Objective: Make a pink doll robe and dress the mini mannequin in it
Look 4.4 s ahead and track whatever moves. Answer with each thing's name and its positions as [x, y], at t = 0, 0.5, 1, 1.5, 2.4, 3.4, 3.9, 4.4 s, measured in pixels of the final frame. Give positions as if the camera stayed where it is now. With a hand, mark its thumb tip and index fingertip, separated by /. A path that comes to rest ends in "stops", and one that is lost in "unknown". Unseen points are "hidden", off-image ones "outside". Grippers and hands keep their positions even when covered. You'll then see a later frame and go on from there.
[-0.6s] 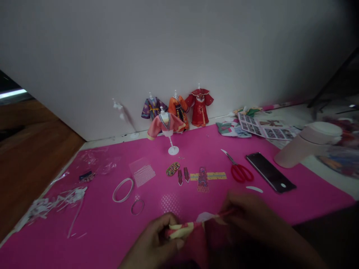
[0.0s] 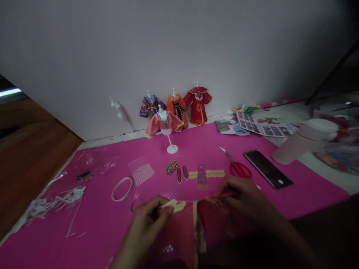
pink skirt fabric with white backing: [195, 226] [186, 215] [191, 220] [187, 208] [192, 206] [183, 209] [182, 211] [189, 208]
small thin tape ring: [136, 205] [136, 205] [136, 205] [136, 205] [136, 205] [136, 205] [137, 209] [159, 218]
left hand: [172, 209]/[172, 217] [173, 250]/[177, 244] [182, 208]/[185, 196] [168, 204]/[171, 199] [180, 228]/[186, 210] [174, 229]/[183, 217] [137, 211]/[141, 202] [156, 222]/[156, 212]
right hand: [226, 197]/[223, 199] [227, 223]/[225, 232] [211, 209]/[205, 203] [212, 197]/[206, 197] [214, 219]/[204, 218] [219, 221]/[205, 215] [221, 220]/[214, 217] unknown

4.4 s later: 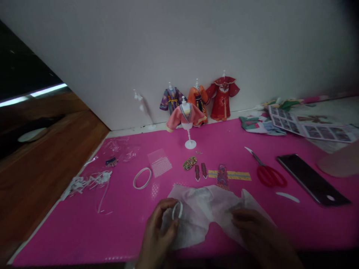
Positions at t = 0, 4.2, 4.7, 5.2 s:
large white tape roll: [142, 178] hidden [231, 220] [228, 233]

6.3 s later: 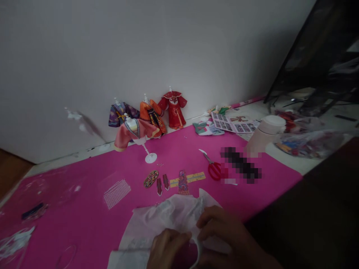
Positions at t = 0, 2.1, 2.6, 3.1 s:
large white tape roll: [189, 252] [194, 252] [200, 256] [189, 256]
right hand: [198, 257]/[201, 243] [205, 248]/[208, 251] [203, 245]/[201, 244] [216, 185]/[213, 185]

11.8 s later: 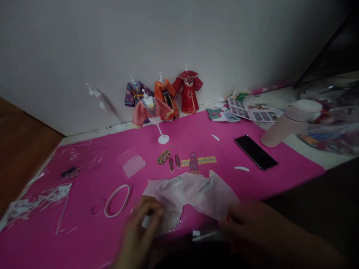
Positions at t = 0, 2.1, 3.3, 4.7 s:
red-handled scissors: [219, 235] [219, 157] [220, 160] [220, 160]
small piece of white tape: [196, 233] [181, 241] [191, 231] hidden
left hand: [158, 208]/[158, 211] [178, 242]/[176, 252] [187, 237]/[187, 244] [179, 231]/[184, 217]
right hand: [239, 236]/[228, 234] [219, 159]/[220, 158] [197, 230]/[197, 229] [183, 199]/[184, 204]

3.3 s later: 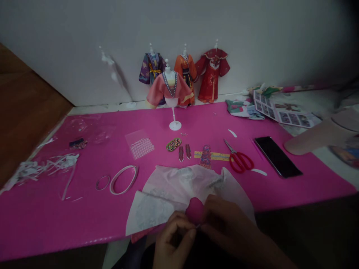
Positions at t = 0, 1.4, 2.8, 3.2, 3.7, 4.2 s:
left hand: [193, 230]/[193, 237] [183, 222]/[190, 209] [183, 225]/[188, 206] [182, 227]/[189, 207] [184, 225]/[189, 207] [185, 226]/[189, 207]
right hand: [205, 226]/[206, 226] [191, 190]/[191, 195] [189, 195]/[189, 199] [189, 195]/[189, 198] [189, 195]/[188, 196] [188, 195]/[187, 195]

